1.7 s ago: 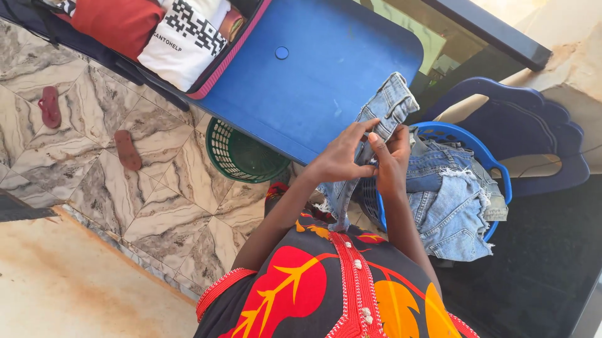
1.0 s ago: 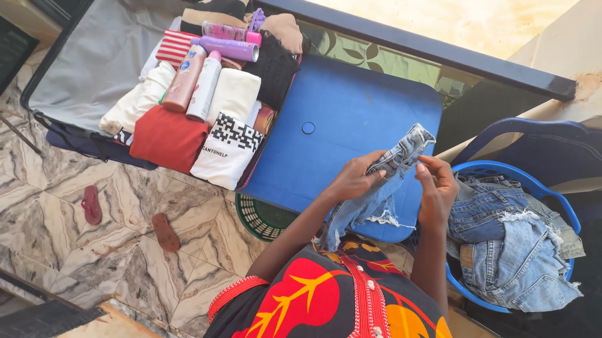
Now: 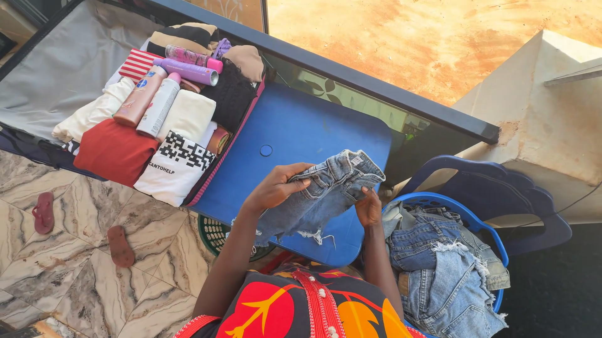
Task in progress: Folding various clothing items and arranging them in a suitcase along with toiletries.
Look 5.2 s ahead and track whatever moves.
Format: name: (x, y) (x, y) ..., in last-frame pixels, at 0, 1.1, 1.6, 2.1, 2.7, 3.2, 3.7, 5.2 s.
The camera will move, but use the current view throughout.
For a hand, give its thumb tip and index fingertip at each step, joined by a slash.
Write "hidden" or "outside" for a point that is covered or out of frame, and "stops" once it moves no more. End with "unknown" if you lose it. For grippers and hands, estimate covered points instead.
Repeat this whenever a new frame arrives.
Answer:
blue frayed denim shorts: (318, 197) (347, 162) (291, 122) (272, 143) (288, 161) (320, 124) (308, 170) (298, 178)
left hand: (309, 185)/(319, 170) (306, 146)/(312, 137) (289, 128)/(289, 112) (248, 105)/(265, 108) (278, 126)/(284, 133) (291, 136)/(296, 125) (275, 184)/(280, 176) (281, 171)/(277, 183)
right hand: (364, 188)/(364, 177) (391, 166)/(390, 163) (308, 148)/(304, 125) (291, 151)/(298, 140) (299, 163)/(313, 152) (325, 150)/(333, 145) (306, 207)/(314, 195) (312, 185)/(316, 189)

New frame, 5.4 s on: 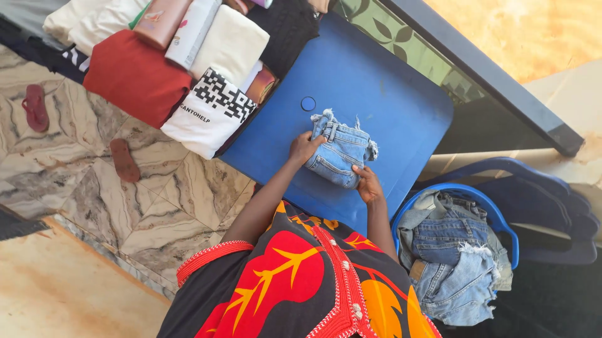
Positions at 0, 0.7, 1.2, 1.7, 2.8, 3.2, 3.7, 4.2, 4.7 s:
blue frayed denim shorts: (340, 150) (192, 117) outside outside (26, 5) outside outside outside outside
left hand: (325, 140)/(317, 147) (142, 121)/(150, 118) outside outside outside outside outside outside (125, 103)/(134, 102)
right hand: (355, 166)/(354, 162) (216, 139)/(239, 105) (20, 108)/(39, 73) outside (24, 9)/(41, 22) (30, 10)/(39, 26) (30, 8)/(50, 11) outside (117, 117)/(122, 112)

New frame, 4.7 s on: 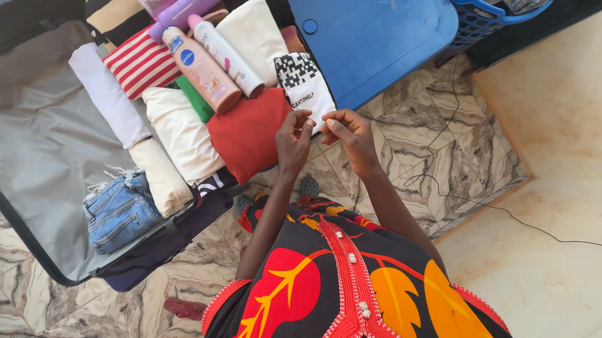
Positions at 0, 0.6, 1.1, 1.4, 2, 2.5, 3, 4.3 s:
light-wash frayed denim shorts with tan patch: hidden (482, 11) (482, 11) (482, 11) outside outside outside outside
left hand: (310, 119)/(310, 114) (339, 73)/(313, 54) (366, 24)/(334, 14) (372, 12)/(341, 6) outside outside outside outside
right hand: (332, 120)/(325, 118) (429, 92)/(420, 90) (461, 37)/(455, 35) (506, 12)/(504, 13) outside outside outside outside

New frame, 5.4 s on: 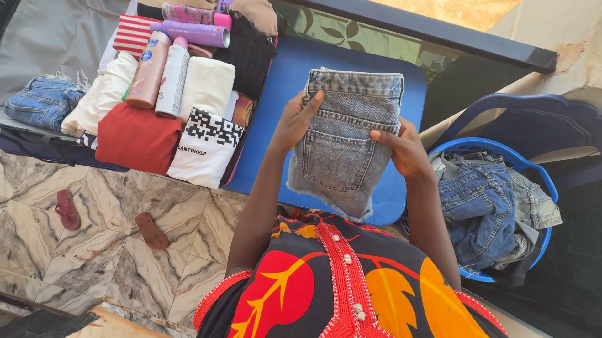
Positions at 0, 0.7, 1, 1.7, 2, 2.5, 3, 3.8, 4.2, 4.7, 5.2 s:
light-wash frayed denim shorts with tan patch: (346, 141) (350, 116) (340, 115) (319, 149) (317, 154) (312, 151) (305, 149) (118, 174) (44, 183) (33, 143) (55, 121)
left hand: (321, 97)/(330, 96) (330, 124)/(327, 101) (316, 143)/(317, 126) (301, 155)/(297, 165) (301, 154)/(295, 170) (299, 153)/(283, 163) (285, 151)/(279, 156) (103, 187)/(113, 193) (45, 197)/(58, 210) (18, 145)/(38, 154) (43, 112)/(60, 117)
right hand: (374, 135)/(372, 117) (369, 129)/(373, 108) (354, 142)/(360, 129) (333, 153)/(345, 158) (330, 148)/(343, 160) (327, 147)/(350, 141) (325, 138)/(331, 140) (143, 154)/(147, 144) (78, 153)/(93, 155) (66, 134)/(83, 129) (74, 134)/(92, 121)

